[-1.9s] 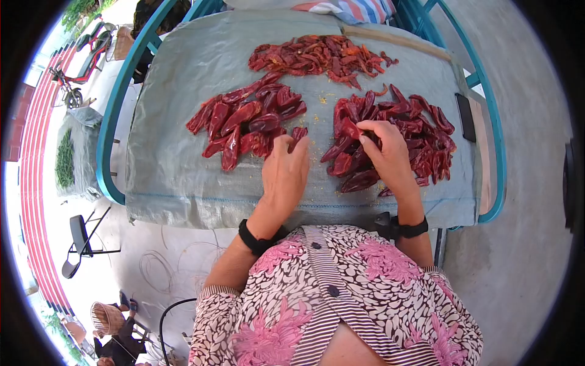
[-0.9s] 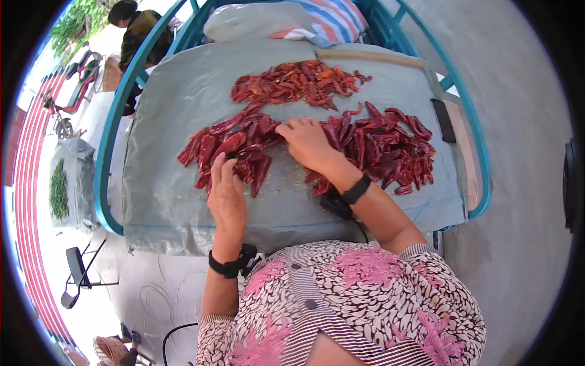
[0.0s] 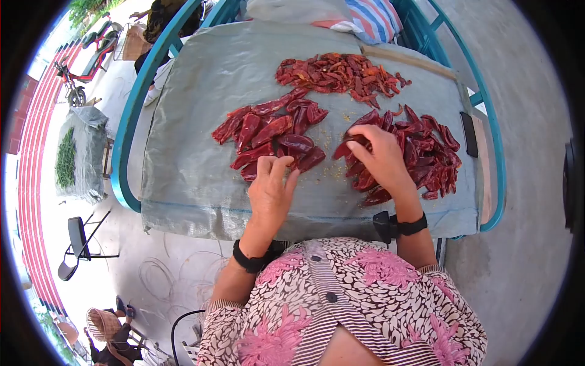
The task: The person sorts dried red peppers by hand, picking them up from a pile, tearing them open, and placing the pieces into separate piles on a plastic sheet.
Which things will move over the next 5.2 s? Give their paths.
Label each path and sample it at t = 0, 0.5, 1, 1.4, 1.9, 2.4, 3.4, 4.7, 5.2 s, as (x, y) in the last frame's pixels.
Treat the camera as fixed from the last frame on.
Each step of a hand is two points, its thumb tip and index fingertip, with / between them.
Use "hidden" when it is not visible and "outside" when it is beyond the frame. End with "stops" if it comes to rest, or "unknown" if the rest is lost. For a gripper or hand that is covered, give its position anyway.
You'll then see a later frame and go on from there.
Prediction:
dark maroon dried pepper: (296, 143) (296, 143) (308, 154) hidden hidden hidden hidden hidden hidden
short dried red pepper: hidden hidden hidden (314, 164) (333, 165) hidden hidden hidden hidden
flat dried red pepper: (253, 170) (253, 170) (253, 170) (253, 170) (253, 170) (253, 170) (333, 169) hidden hidden
left hand: (294, 175)/(288, 160) (305, 174)/(298, 165) (305, 176)/(301, 171) (305, 176)/(303, 172) (283, 162)/(277, 143) (324, 174)/(324, 155) (330, 183)/(332, 171) (317, 142)/(304, 142) (342, 178)/(333, 172)
right hand: (351, 146)/(353, 134) (326, 163)/(325, 150) (326, 157)/(319, 144) (362, 145)/(351, 137) (365, 149)/(356, 135) (337, 173)/(328, 158) (355, 189)/(348, 167) (365, 160)/(362, 145) (359, 161)/(350, 140)

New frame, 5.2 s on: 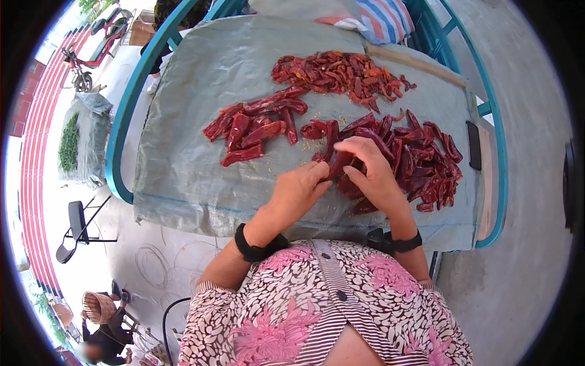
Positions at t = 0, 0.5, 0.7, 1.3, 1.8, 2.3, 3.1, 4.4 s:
left hand: (329, 185)/(320, 178) (314, 141)/(319, 117) (320, 143)/(321, 117) (286, 111)/(286, 102) (300, 111)/(301, 108) (295, 111)/(293, 96) (313, 161)/(323, 158) (274, 137)/(285, 121)
right hand: (348, 169)/(339, 146) (383, 151)/(390, 125) (377, 156)/(382, 131) (362, 149)/(362, 126) (345, 151)/(344, 128) (353, 141)/(348, 126) (340, 157)/(338, 142) (324, 165)/(321, 149)

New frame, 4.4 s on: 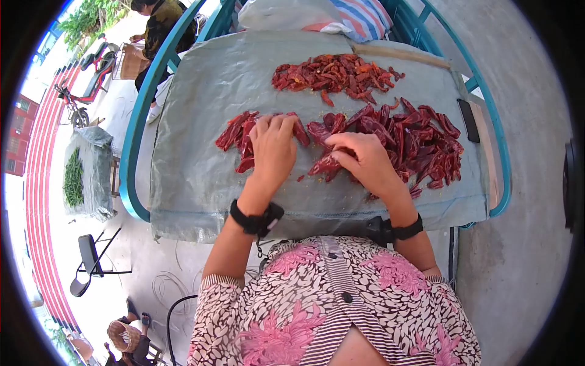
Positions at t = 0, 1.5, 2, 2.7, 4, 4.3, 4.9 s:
left hand: (285, 137)/(294, 120) (266, 168)/(264, 158) (285, 165)/(277, 155) (291, 170)/(284, 158) (266, 175)/(261, 158) (248, 147)/(244, 137) (301, 152)/(296, 134)
right hand: (337, 153)/(332, 139) (353, 155)/(355, 130) (329, 169)/(322, 150) (316, 158)/(315, 136) (337, 124)/(335, 106) (337, 136)/(332, 125) (322, 132)/(316, 113)

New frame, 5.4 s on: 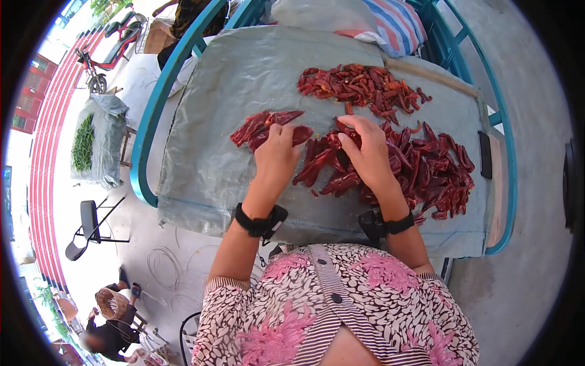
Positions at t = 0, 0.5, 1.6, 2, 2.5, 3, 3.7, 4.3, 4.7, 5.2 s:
pointed dried red pepper: (286, 117) (286, 117) (262, 137) (306, 168) hidden hidden hidden hidden hidden hidden
wrinkled dried red pepper: hidden hidden (244, 126) (244, 126) (252, 122) (299, 167) (309, 135) (310, 123) stops
small red pepper piece: hidden hidden hidden (228, 135) (228, 135) (228, 135) (270, 127) hidden hidden hidden
left hand: (293, 146)/(293, 125) (279, 126)/(277, 108) (259, 154)/(254, 137) (302, 183)/(300, 161) (247, 139)/(240, 120) (297, 180)/(303, 178) (265, 140)/(261, 120) (305, 159)/(294, 124) (286, 169)/(270, 145) (294, 172)/(280, 147)
right hand: (343, 135)/(345, 117) (367, 125)/(367, 112) (330, 148)/(327, 138) (315, 156)/(316, 131) (310, 160)/(302, 141) (313, 148)/(309, 135) (329, 130)/(326, 114) (354, 148)/(353, 133) (361, 164)/(358, 151) (370, 189)/(367, 182)

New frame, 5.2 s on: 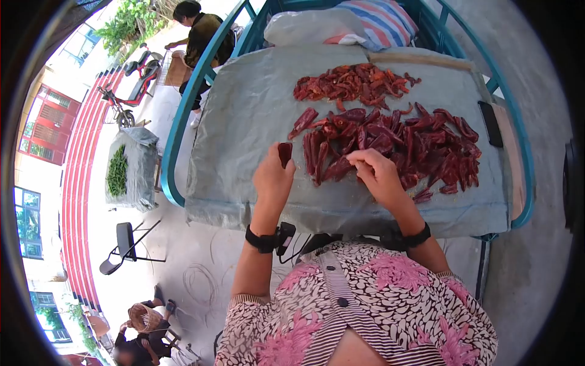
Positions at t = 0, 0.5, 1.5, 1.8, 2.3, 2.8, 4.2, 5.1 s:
wrinkled dried red pepper: (303, 122) (305, 118) (287, 117) (285, 124) (285, 124) (285, 124) hidden hidden
oblong dried red pepper: (284, 154) (258, 152) stops
broad dried red pepper: hidden hidden hidden (314, 144) (311, 154) (276, 151) hidden hidden
left hand: (292, 162)/(279, 143) (298, 132)/(296, 123) (285, 120)/(277, 109) (316, 158)/(300, 137) (309, 162)/(299, 156) (275, 159)/(269, 155) (289, 163)/(282, 151) (283, 155)/(266, 139)
right hand: (357, 163)/(352, 157) (369, 175)/(364, 169) (380, 177)/(375, 170) (368, 165)/(362, 159) (338, 157)/(331, 152) (328, 157)/(316, 148) (331, 143)/(320, 127) (332, 135)/(324, 119)

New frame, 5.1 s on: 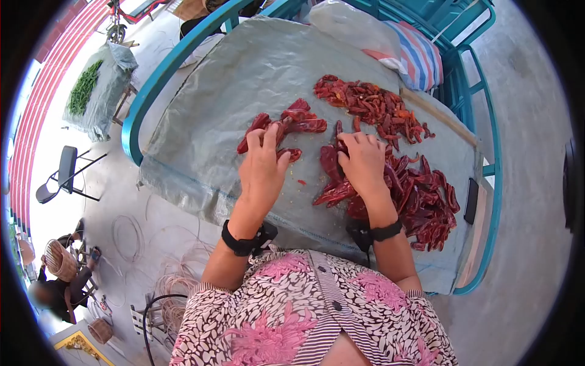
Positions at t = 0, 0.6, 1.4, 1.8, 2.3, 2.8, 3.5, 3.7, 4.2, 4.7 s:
purplish dried pepper: hidden hidden (367, 140) (367, 140) (373, 136) (338, 137) stops
long thin dried red pepper: hidden hidden hidden hidden hidden hidden (353, 148) (376, 141) (330, 149) hidden
short dried red pepper: hidden hidden hidden hidden hidden hidden hidden (332, 187) (325, 179) (321, 173)
left hand: (286, 154)/(275, 128) (310, 174)/(316, 146) (325, 171)/(316, 147) (312, 168)/(315, 150) (312, 184)/(310, 166) (308, 182)/(305, 164) (327, 198)/(328, 189) (323, 194)/(322, 189) (316, 189)/(313, 187) (313, 183)/(311, 180)
right hand: (342, 153)/(343, 134) (361, 152)/(359, 140) (326, 181)/(336, 155) (391, 156)/(395, 141) (382, 143)/(380, 133) (363, 164)/(367, 153) (355, 152)/(358, 141) (385, 138)/(388, 126) (348, 152)/(351, 137) (362, 171)/(363, 163)

